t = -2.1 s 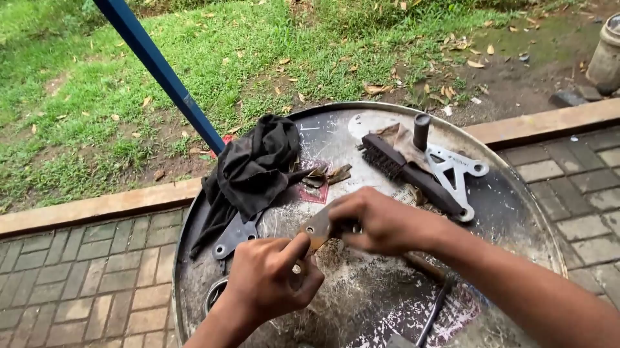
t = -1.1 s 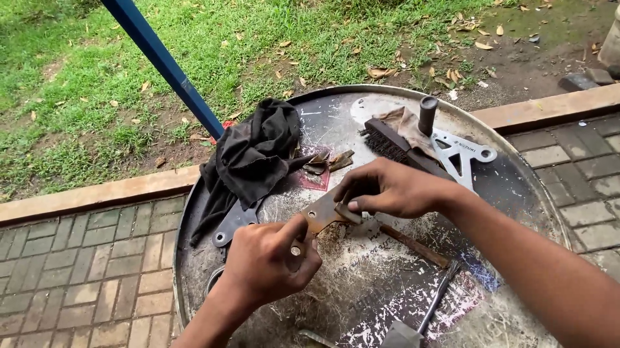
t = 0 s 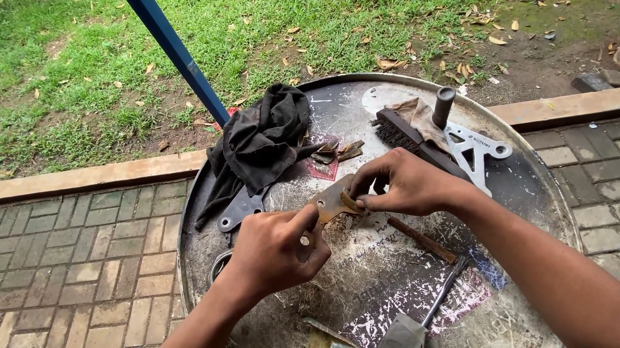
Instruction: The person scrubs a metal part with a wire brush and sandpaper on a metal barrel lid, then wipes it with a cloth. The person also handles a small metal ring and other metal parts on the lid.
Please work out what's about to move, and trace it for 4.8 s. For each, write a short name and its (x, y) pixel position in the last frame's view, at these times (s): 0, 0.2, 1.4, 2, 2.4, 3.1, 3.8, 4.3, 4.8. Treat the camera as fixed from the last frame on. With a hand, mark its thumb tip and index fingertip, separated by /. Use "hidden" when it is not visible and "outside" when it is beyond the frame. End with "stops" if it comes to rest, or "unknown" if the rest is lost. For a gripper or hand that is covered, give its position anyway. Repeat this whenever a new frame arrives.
small folded sandpaper piece: (352, 203) (353, 202) (334, 200) (337, 195) (346, 173) (330, 200) (346, 193) (357, 184) (357, 188)
right hand: (358, 207)/(347, 201) (358, 226)/(345, 204) (330, 208)/(331, 213) (332, 193)/(331, 195) (339, 183)/(339, 187) (327, 205)/(322, 203) (342, 194)/(336, 200) (352, 191)/(354, 196) (353, 193)/(353, 199)

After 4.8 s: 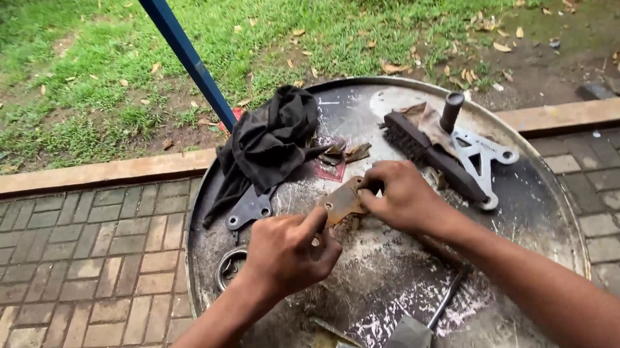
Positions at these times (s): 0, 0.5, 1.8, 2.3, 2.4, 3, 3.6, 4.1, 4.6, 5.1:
small folded sandpaper piece: (364, 189) (367, 190) (360, 200) (356, 206) (362, 187) (359, 196) (349, 215) (357, 208) (353, 208) (344, 206)
left hand: (329, 234)/(323, 232) (323, 234)/(325, 220) (319, 230)/(312, 228) (315, 224)/(309, 226) (316, 224)/(307, 226) (313, 222)/(305, 227) (314, 224)/(307, 227) (313, 224)/(306, 227) (313, 224)/(306, 228) (320, 230)/(310, 227)
right hand: (360, 194)/(360, 201) (358, 197)/(357, 202) (363, 206)/(349, 207) (366, 206)/(345, 213) (367, 190)/(352, 194) (361, 209)/(350, 205) (355, 225)/(342, 222) (358, 212)/(345, 213) (355, 215)/(345, 216) (340, 215)/(336, 212)

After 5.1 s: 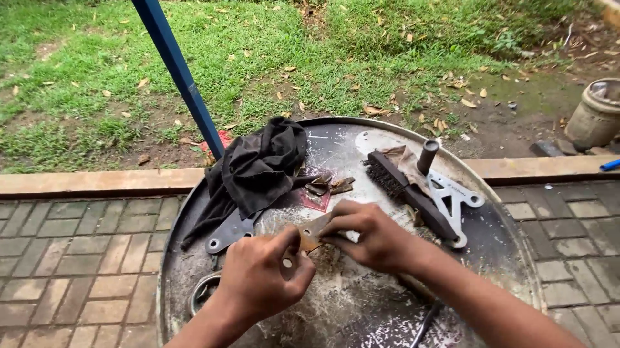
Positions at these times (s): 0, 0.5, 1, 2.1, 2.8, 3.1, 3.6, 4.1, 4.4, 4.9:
rusty flat metal bracket: (309, 237) (314, 237) (317, 231) (324, 253) (324, 249) (327, 244) (323, 256) (325, 237) stops
small folded sandpaper piece: (328, 235) (332, 222) (326, 233) (327, 228) (323, 228) (342, 209) (321, 234) (343, 203) (349, 201) (344, 199)
left hand: (304, 257)/(294, 254) (309, 261)/(305, 256) (311, 257)/(315, 246) (323, 277)/(315, 262) (316, 266)/(319, 253) (317, 269)/(319, 257) (326, 269)/(320, 253) (314, 258)/(314, 249) (314, 259)/(309, 255) (312, 260)/(312, 247)
right hand: (325, 244)/(321, 240) (333, 226)/(329, 225) (324, 244)/(324, 246) (320, 236)/(317, 239) (321, 235)/(319, 234) (337, 214)/(340, 218) (319, 239)/(313, 238) (340, 208)/(338, 210) (345, 208)/(339, 207) (348, 205)/(341, 201)

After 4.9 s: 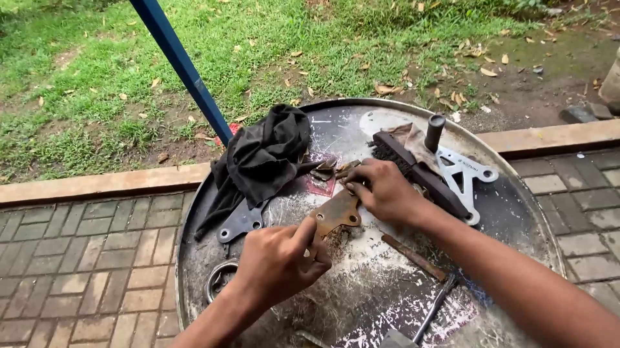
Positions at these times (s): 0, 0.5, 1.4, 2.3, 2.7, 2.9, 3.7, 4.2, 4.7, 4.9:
rusty flat metal bracket: (325, 222) (324, 223) (323, 222) (319, 224) (316, 214) (312, 213) (308, 211) stops
small folded sandpaper piece: (349, 183) (346, 187) (345, 187) (336, 208) (344, 196) (335, 212) (342, 203) (350, 189) (350, 190) (341, 201)
left hand: (317, 245)/(316, 232) (317, 247)/(317, 235) (317, 248)/(317, 231) (315, 245)/(312, 240) (309, 235)/(299, 231) (303, 232)/(291, 228) (301, 229)/(289, 225) (298, 227)/(290, 223) stops
right hand: (353, 189)/(346, 185) (347, 194)/(340, 193) (341, 193)/(336, 192) (336, 208)/(329, 208) (348, 199)/(331, 196) (332, 220)/(322, 215) (339, 206)/(331, 205) (350, 193)/(342, 192) (350, 193)/(343, 193) (342, 201)/(334, 207)

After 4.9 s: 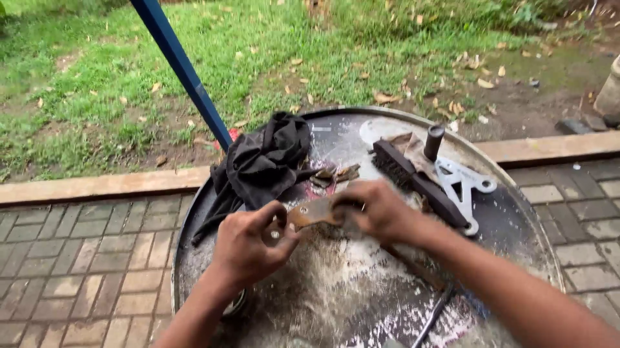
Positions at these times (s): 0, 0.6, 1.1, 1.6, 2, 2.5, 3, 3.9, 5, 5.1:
small folded sandpaper piece: (340, 208) (347, 196) (337, 212) (331, 218) (342, 201) (336, 206) (344, 201) (335, 211) (343, 199) (337, 209)
left hand: (295, 231)/(286, 228) (294, 230)/(283, 225) (293, 229)/(285, 228) (296, 234)/(288, 232) (307, 240)/(295, 233) (319, 240)/(312, 228) (307, 243)/(303, 244) (310, 245)/(307, 242) (314, 253)/(309, 249) (313, 248)/(305, 254)
right hand: (340, 208)/(333, 214) (346, 203)/(344, 205) (334, 219)/(329, 224) (327, 224)/(324, 227) (344, 208)/(335, 206) (334, 212)/(334, 217) (344, 206)/(339, 212) (334, 217)/(326, 218) (342, 204)/(336, 205) (335, 215)/(333, 220)

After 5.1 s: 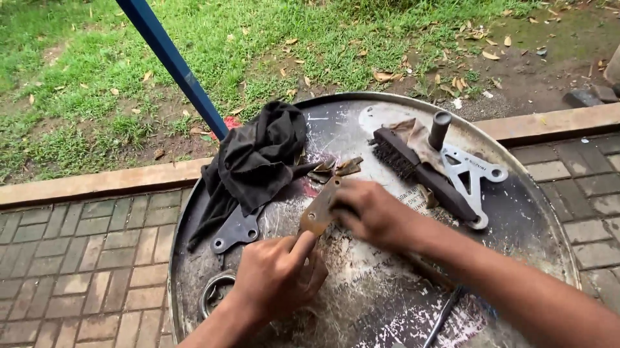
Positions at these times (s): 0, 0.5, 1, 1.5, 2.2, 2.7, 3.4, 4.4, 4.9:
small folded sandpaper piece: (338, 208) (338, 206) (338, 199) (338, 201) (343, 209) (347, 230) (347, 220) (331, 204) (331, 205)
left hand: (314, 252)/(305, 259) (315, 246)/(306, 253) (316, 246)/(307, 250) (313, 253)/(307, 253) (316, 253)/(310, 244) (319, 253)/(312, 244) (314, 250)/(310, 236) (303, 243)/(290, 238) (300, 245)/(285, 237)
right hand: (336, 214)/(334, 219) (337, 214)/(337, 216) (336, 207)/(336, 211) (336, 206)/(335, 208) (344, 218)/(341, 219) (348, 244)/(352, 247) (344, 238)/(347, 224) (334, 218)/(330, 217) (331, 222)/(328, 222)

